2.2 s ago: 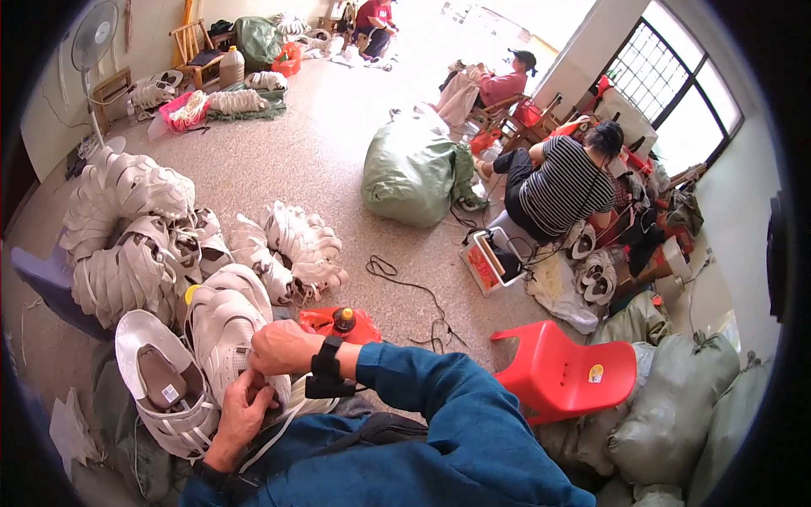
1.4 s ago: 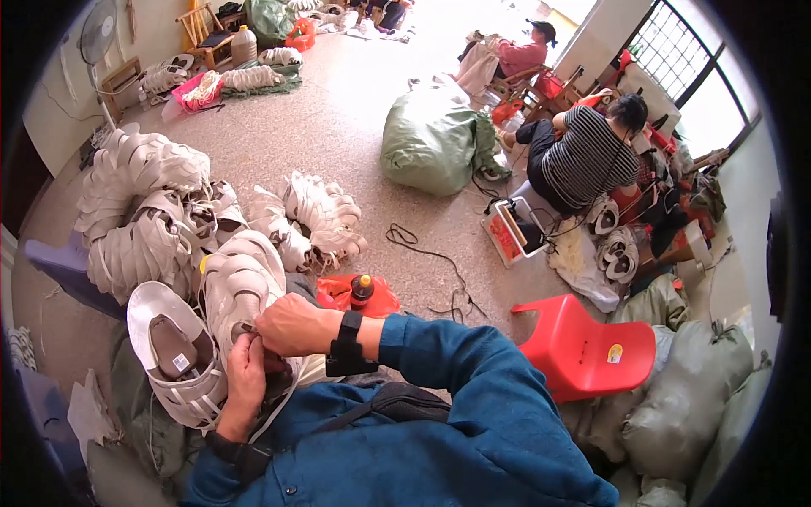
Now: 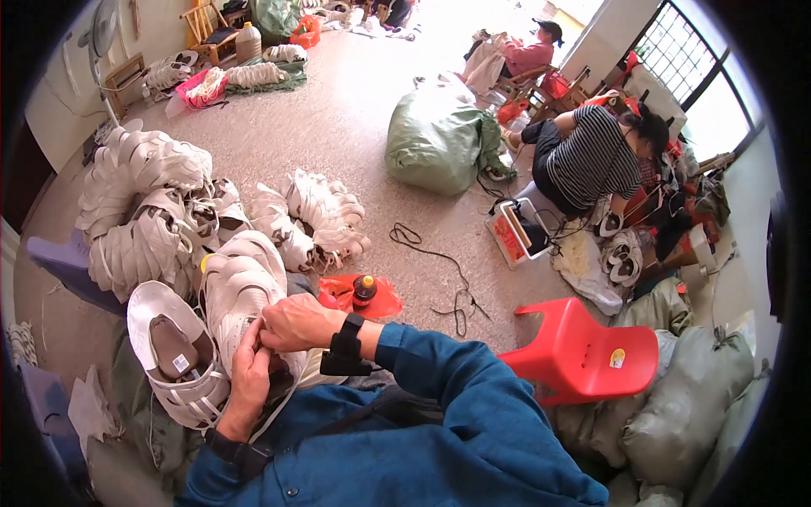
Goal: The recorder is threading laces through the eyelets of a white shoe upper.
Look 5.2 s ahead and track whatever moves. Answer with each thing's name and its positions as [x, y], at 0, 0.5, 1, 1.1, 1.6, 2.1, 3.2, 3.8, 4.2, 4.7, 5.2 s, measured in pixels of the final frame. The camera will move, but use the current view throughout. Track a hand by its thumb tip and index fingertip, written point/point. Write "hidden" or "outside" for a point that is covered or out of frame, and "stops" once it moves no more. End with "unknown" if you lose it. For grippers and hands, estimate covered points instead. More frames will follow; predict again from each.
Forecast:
white shoelace: [281, 403] [278, 406] [270, 339] [243, 324] [227, 325] [282, 305] [283, 334] [308, 341] [291, 351] [280, 354] [266, 327]
left hand: [267, 346]/[266, 318] [260, 342]/[264, 327] [261, 344]/[267, 356] [199, 341]/[211, 361] [190, 333]/[184, 312] [271, 356]/[281, 346] [267, 329]/[283, 324] [247, 370]/[254, 373] [281, 358]/[281, 354] [269, 368]/[266, 364] [267, 347]/[262, 343]
right hand: [268, 330]/[286, 324] [275, 342]/[283, 333] [271, 329]/[269, 310] [273, 320]/[269, 299] [268, 318]/[268, 298] [288, 262]/[270, 255] [306, 291]/[294, 315] [359, 304]/[364, 301] [303, 349]/[296, 343] [304, 345]/[293, 335] [280, 345]/[275, 340]

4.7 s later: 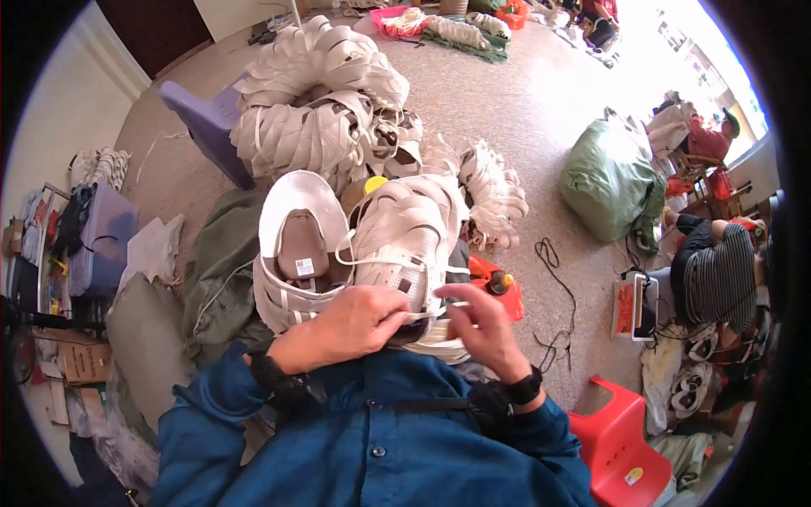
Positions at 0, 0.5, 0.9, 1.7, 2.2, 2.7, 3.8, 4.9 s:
white shoe upper: [398, 281] [405, 270] [408, 296] [396, 288] [393, 295] [391, 295] [391, 292] [403, 287]
white shoelace: [421, 312] [425, 280] [435, 274] [407, 287] [413, 293] [410, 293] [413, 280] [408, 260]
left hand: [406, 321]/[402, 315] [418, 301]/[413, 294] [413, 275]/[414, 261] [409, 238]/[402, 223] [412, 280]/[444, 237] [409, 278]/[430, 244] [418, 266]/[430, 245] [403, 243]/[413, 228]
right hand: [447, 315]/[441, 300] [428, 304]/[426, 298] [449, 282]/[447, 286] [435, 281]/[432, 285] [436, 280]/[433, 282] [431, 282]/[428, 284] [425, 277]/[427, 275] [422, 221]/[425, 215]

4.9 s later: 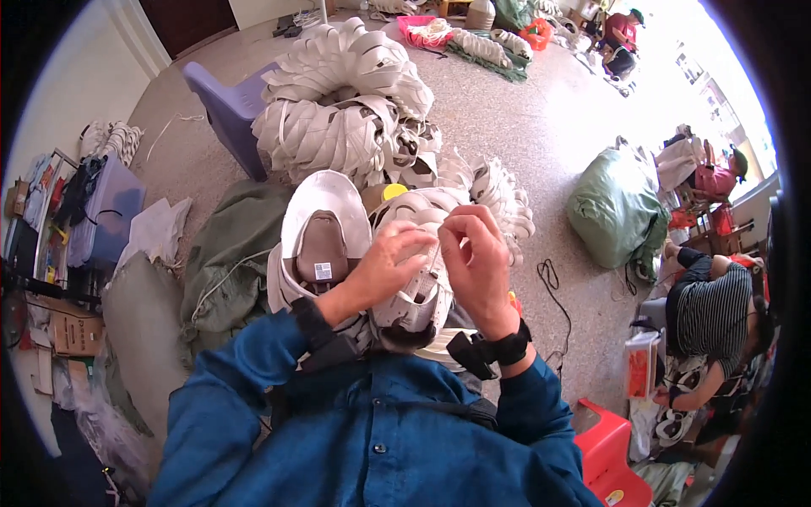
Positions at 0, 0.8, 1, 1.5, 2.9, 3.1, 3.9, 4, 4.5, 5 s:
white shoe upper: [413, 294] [433, 298] [432, 292] [429, 292] [429, 294] [431, 293] [428, 295] [409, 289] [415, 292] [415, 292]
white shoelace: [428, 269] [422, 274] [447, 283] [472, 327] [416, 305] [416, 304] [414, 305] [395, 291] [453, 266] [468, 260]
left hand: [421, 252]/[431, 238] [413, 269]/[414, 266] [438, 306]/[433, 303] [450, 366]/[448, 353] [406, 291]/[407, 293] [404, 287]/[405, 291] [400, 290]/[402, 293] [380, 279]/[384, 278] [401, 273]/[403, 273] [385, 252]/[390, 247]
right hand: [445, 234]/[448, 228] [427, 289]/[435, 274] [418, 287]/[432, 271] [412, 281]/[418, 268] [407, 291]/[416, 270] [411, 287]/[416, 269] [411, 288]/[416, 275] [409, 287]/[410, 269] [496, 235]/[486, 218] [545, 251]/[525, 250]

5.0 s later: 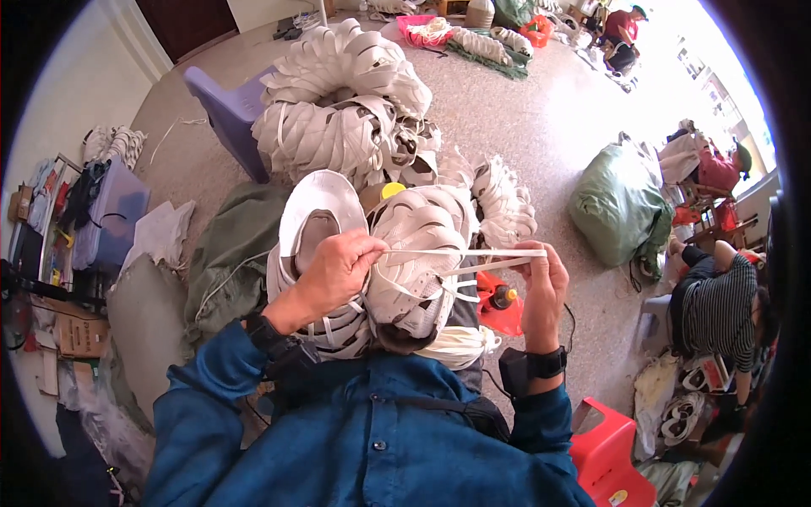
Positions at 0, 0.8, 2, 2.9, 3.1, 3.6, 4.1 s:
white shoe upper: [408, 292] [414, 298] [420, 289] [428, 297] [420, 292] [416, 296] [417, 300]
white shoelace: [463, 257] [446, 283] [437, 282] [400, 314] [432, 285] [467, 313] [467, 315]
left hand: [379, 251]/[384, 246] [422, 268]/[423, 263] [402, 278]/[404, 267] [401, 270]/[399, 262] [414, 270]/[411, 262] [400, 320]/[408, 306] [399, 317]/[405, 313]
right hand: [541, 247]/[521, 247] [490, 309]/[488, 305] [412, 318]/[413, 306] [396, 358]/[407, 360] [455, 311]/[447, 323] [545, 300]/[538, 299] [524, 289]/[515, 286]

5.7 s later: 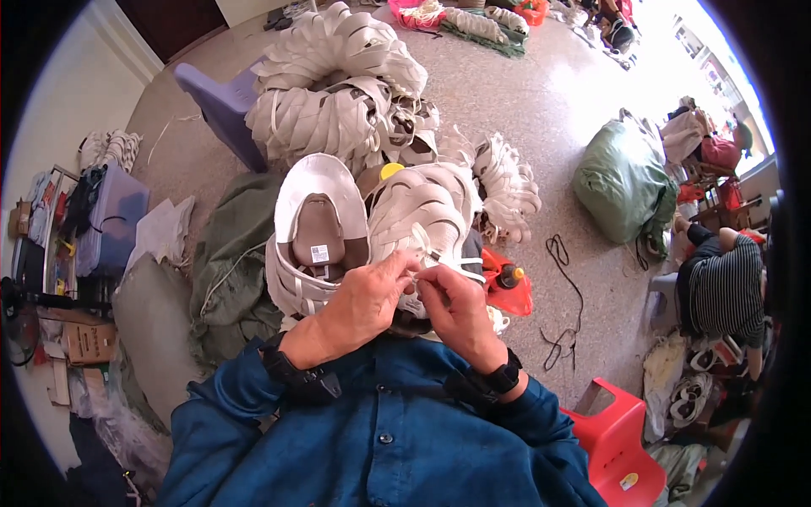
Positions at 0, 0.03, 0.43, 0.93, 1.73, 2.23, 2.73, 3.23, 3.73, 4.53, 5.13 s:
white shoe upper: [418, 273] [420, 272] [420, 277] [422, 275] [409, 270] [410, 269] [415, 264] [416, 265] [411, 267] [400, 258] [399, 260]
white shoelace: [418, 269] [420, 268] [419, 271] [436, 273] [423, 261] [422, 266] [424, 293] [382, 385] [456, 317] [432, 263] [433, 265]
left hand: [409, 276]/[417, 265] [410, 275]/[418, 265] [408, 277]/[413, 275] [397, 274]/[398, 235] [381, 251]/[383, 232] [390, 271]/[379, 235] [430, 286]/[395, 224] [425, 279]/[398, 224] [439, 345]/[429, 338] [437, 323]/[430, 315] [436, 322]/[427, 314]
right hand: [424, 282]/[423, 277] [423, 283]/[422, 278] [416, 295]/[419, 282] [463, 289]/[465, 285] [431, 289]/[433, 282] [431, 295]/[432, 291] [443, 344]/[427, 347] [373, 505]/[362, 503] [547, 239]/[533, 252] [416, 222]/[422, 221] [430, 238]/[432, 234]

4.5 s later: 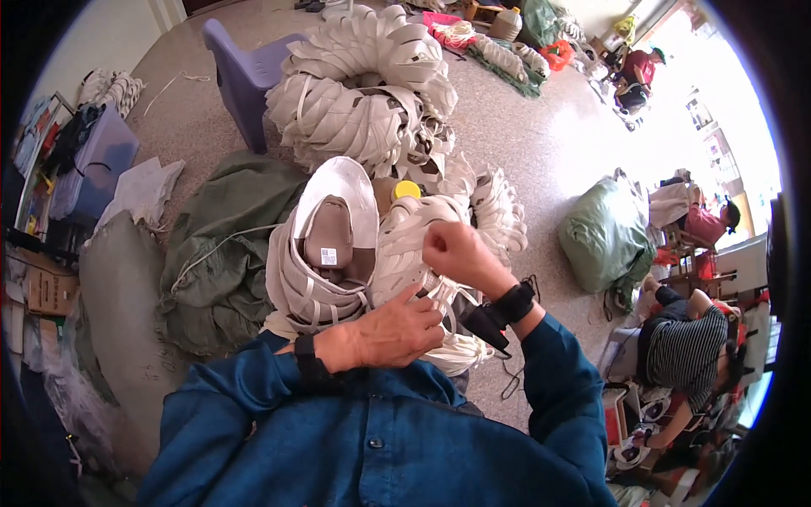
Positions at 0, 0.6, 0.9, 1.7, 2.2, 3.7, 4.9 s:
white shoelace: [437, 289] [436, 290] [435, 290] [433, 280] [434, 287] [421, 276] [437, 371]
left hand: [432, 346]/[427, 337] [432, 344]/[424, 336] [431, 345]/[427, 337] [429, 346]/[430, 335] [430, 345]/[426, 337] [433, 384]/[419, 374] [436, 471]/[404, 483]
right hand: [429, 246]/[434, 246] [436, 263]/[439, 260] [425, 257]/[431, 258] [435, 238]/[436, 238] [407, 249]/[413, 245] [441, 272]/[438, 257] [438, 252]/[452, 235]

